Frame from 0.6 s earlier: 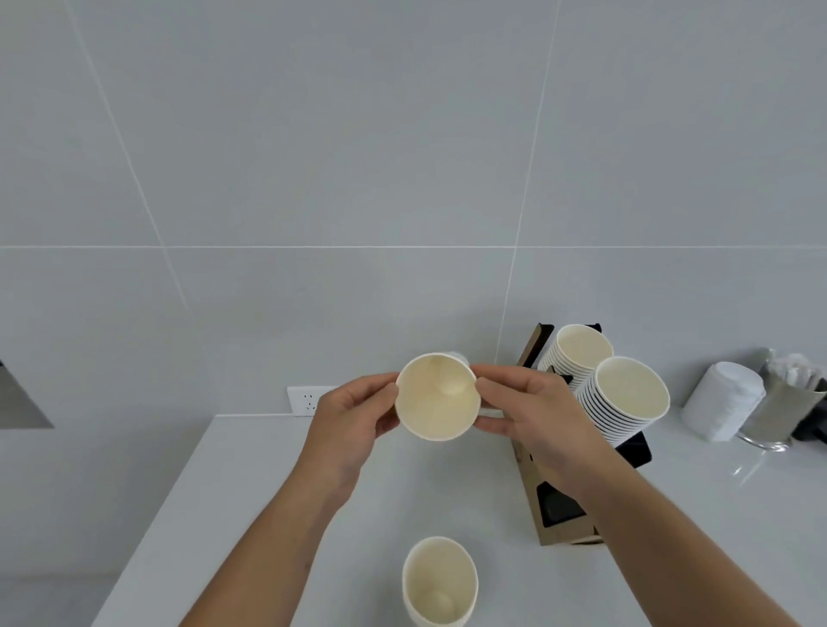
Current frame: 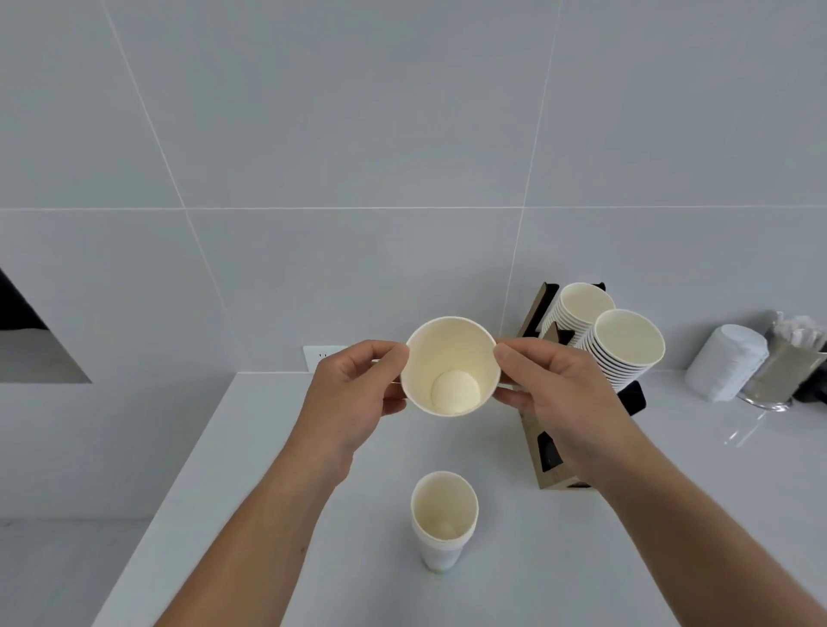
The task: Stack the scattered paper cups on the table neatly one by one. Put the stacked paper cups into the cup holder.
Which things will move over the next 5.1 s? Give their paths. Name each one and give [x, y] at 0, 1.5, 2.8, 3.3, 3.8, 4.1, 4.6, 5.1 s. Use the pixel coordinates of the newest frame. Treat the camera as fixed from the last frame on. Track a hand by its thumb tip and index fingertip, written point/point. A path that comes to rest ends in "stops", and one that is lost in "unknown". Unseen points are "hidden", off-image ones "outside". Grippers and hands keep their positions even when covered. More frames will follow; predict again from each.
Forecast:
white paper cup: [451, 368] [445, 512] [463, 451] [512, 349] [631, 209] [661, 178] [628, 234] [602, 280]
short stack of white paper cups: [443, 520] [443, 520] [474, 463] [542, 355] [708, 210] [739, 178] [682, 230] [642, 267]
left hand: [401, 350]/[416, 354] [415, 495]/[412, 502] [431, 457]/[441, 449] [468, 356]/[478, 342] [581, 215]/[586, 216] [612, 182]/[616, 171] [594, 237]/[598, 228] [577, 282]/[581, 270]
right hand: [497, 348]/[476, 344] [477, 500]/[466, 499] [495, 444]/[480, 431] [553, 340]/[535, 326] [689, 202]/[668, 186] [712, 174]/[697, 156] [661, 232]/[653, 218] [627, 278]/[619, 265]

